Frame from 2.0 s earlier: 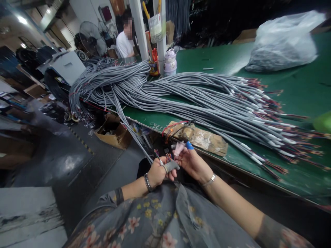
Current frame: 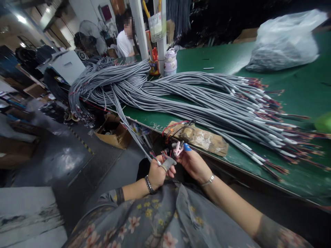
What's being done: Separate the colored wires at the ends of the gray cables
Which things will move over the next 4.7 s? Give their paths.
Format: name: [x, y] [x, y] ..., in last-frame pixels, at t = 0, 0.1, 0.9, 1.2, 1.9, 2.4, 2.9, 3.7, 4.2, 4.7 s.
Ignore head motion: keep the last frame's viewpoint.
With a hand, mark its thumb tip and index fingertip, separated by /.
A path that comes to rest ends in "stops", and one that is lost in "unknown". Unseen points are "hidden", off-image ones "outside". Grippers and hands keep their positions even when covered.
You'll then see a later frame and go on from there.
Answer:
bunch of gray cables with colored wire ends: [141, 147] [141, 147] [141, 147] [141, 148] [142, 154] [143, 152] [141, 150] stops
left hand: [173, 157]/[172, 163] [174, 158]/[173, 163] [174, 159]/[172, 165] [172, 158]/[172, 165] [183, 179]/[182, 160] [183, 175]/[187, 169] [183, 171]/[175, 173] [173, 162]/[171, 168] [174, 166]/[171, 171] [177, 166]/[172, 172]
right hand: [184, 143]/[175, 149] [186, 144]/[176, 149] [183, 143]/[176, 146] [192, 145]/[178, 149] [177, 177]/[175, 173] [185, 170]/[184, 170] [178, 165]/[179, 165] [174, 166]/[178, 167] [169, 163]/[173, 164] [171, 162]/[173, 165]

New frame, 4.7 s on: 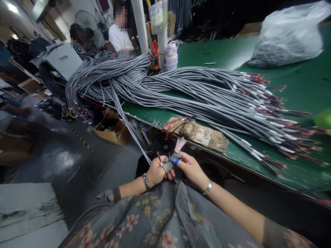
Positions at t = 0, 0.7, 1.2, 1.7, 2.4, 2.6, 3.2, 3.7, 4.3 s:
left hand: [177, 162]/[171, 167] [172, 157]/[170, 165] [170, 157]/[169, 165] [169, 157]/[168, 165] [169, 155]/[166, 162] [172, 158]/[168, 166] [171, 158]/[168, 165] [170, 159]/[168, 166] [178, 157]/[173, 164]
right hand: [170, 158]/[173, 161] [170, 157]/[172, 159] [170, 158]/[173, 161] [170, 159]/[174, 162] [178, 159]/[177, 162] [174, 159]/[174, 159] [174, 159]/[176, 161] [183, 150]/[183, 156] [182, 139]/[177, 145]

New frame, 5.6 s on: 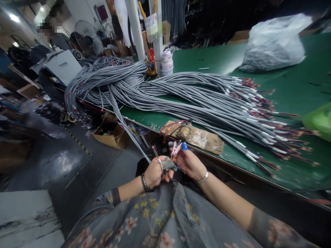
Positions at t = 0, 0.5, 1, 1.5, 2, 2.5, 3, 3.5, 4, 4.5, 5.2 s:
right hand: [181, 142]/[172, 148] [179, 143]/[173, 146] [184, 141]/[175, 147] [180, 143]/[174, 148] [179, 142]/[173, 146] [181, 142]/[173, 146] [180, 143]/[174, 146] [182, 144]/[178, 152] [179, 141]/[174, 146] stops

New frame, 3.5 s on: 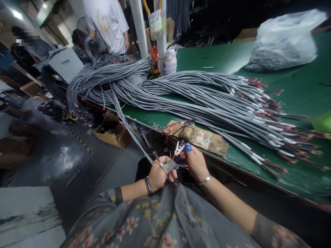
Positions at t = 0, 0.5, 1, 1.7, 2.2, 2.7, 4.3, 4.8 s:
right hand: [184, 145]/[180, 153] [181, 141]/[177, 146] [182, 141]/[176, 146] [183, 141]/[176, 146] [177, 161]/[175, 161] [173, 161]/[176, 164] unknown

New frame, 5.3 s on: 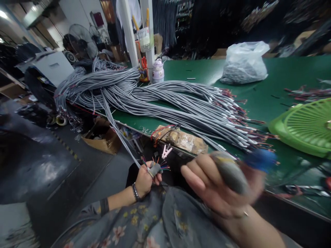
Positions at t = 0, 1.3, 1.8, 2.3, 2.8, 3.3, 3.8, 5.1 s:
right hand: [253, 154]/[230, 187] [168, 157]/[168, 164] [170, 147]/[167, 158] [170, 145]/[163, 151] stops

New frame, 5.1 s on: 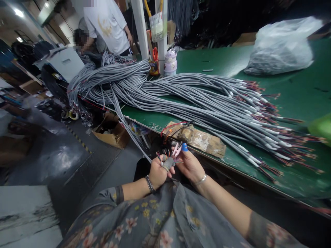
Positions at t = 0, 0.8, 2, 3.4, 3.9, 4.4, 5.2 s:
left hand: [173, 157]/[171, 166] [174, 166]/[168, 173] [168, 162]/[171, 170] [167, 159]/[166, 166] [170, 161]/[170, 170] [175, 159]/[174, 168] [172, 162]/[172, 171]
right hand: [180, 143]/[174, 148] [171, 163]/[172, 165] [172, 158]/[171, 163] [165, 158]/[169, 161] [181, 147]/[174, 154] [182, 142]/[173, 149] [179, 146]/[174, 150]

